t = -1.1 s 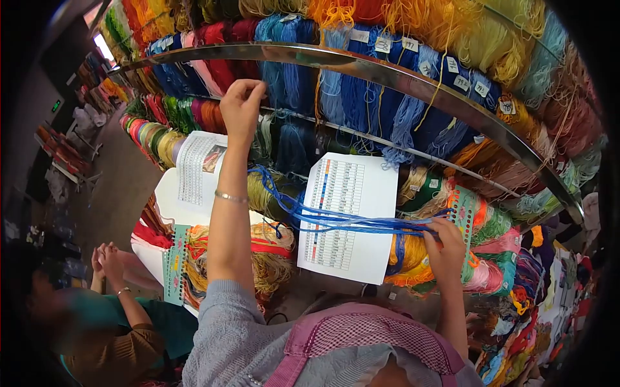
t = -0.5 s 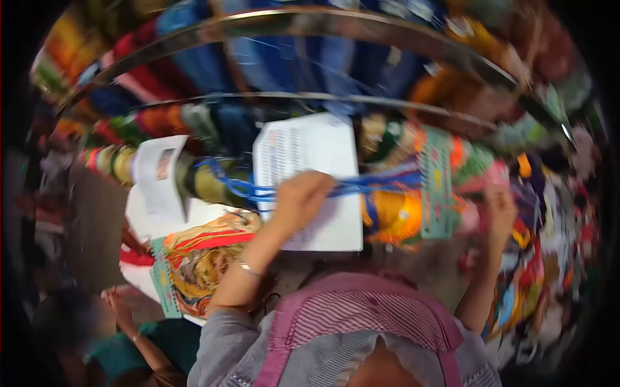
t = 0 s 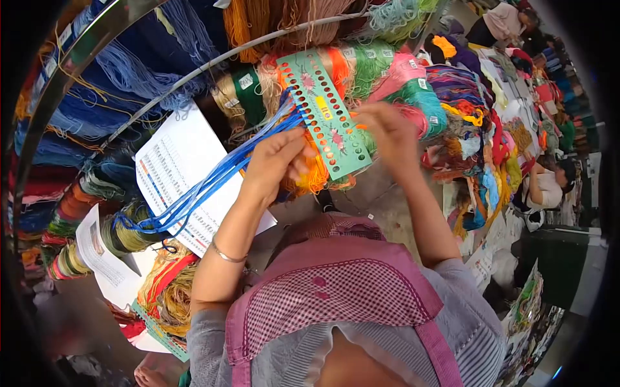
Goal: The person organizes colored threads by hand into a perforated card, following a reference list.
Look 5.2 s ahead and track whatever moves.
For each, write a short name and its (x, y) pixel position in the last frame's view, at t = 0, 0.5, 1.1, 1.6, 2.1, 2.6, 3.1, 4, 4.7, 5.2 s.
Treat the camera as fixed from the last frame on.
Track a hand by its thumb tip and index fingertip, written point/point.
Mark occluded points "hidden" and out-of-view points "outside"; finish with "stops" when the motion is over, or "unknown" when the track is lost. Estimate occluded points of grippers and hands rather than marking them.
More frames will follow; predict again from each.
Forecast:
green perforated card with blue threads: (325, 114) (321, 109) (307, 115) (313, 111) (311, 108) (307, 110) (300, 110) (311, 117) stops
light blue thread strand: hidden (319, 133) (320, 141) (245, 174) (190, 202) hidden hidden hidden hidden hidden
left hand: (299, 138)/(307, 136) (309, 137)/(314, 135) (312, 149)/(320, 150) (199, 196)/(205, 211) (116, 238)/(125, 250) (42, 195)/(39, 195) (37, 188)/(39, 188) (47, 201)/(49, 199) (76, 211)/(81, 212) (85, 191)/(84, 193)
right hand: (371, 118)/(369, 114) (323, 146)/(326, 133) (322, 154)/(324, 125) (319, 149)/(325, 120) (316, 146)/(319, 119) (309, 146)/(311, 121) (283, 148)/(277, 130) (203, 200)/(197, 194) (115, 193)/(114, 191) (43, 194)/(48, 198)

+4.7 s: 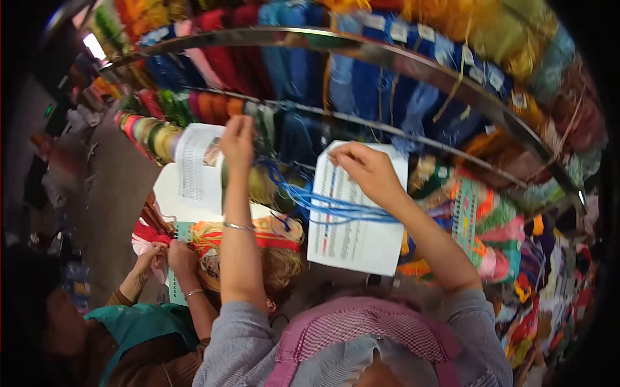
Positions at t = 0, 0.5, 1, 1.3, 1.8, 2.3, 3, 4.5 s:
dark red thread strands: hidden (253, 67) (344, 206) (362, 236) (394, 295) (348, 235) (378, 260) (441, 242)
left hand: (250, 118)/(251, 124) (279, 118)/(275, 117) (251, 99)/(256, 94) (239, 51)/(233, 54) (224, 72)/(221, 75) (281, 169)/(285, 169) (365, 270)/(371, 258) (437, 233)/(438, 237)
right hand: (341, 158)/(334, 154) (254, 72)/(252, 80) (400, 296)/(400, 296) (422, 319)/(422, 317) (416, 290)/(407, 294) (347, 179)/(337, 184) (426, 316)/(425, 318) (442, 251)/(437, 247)

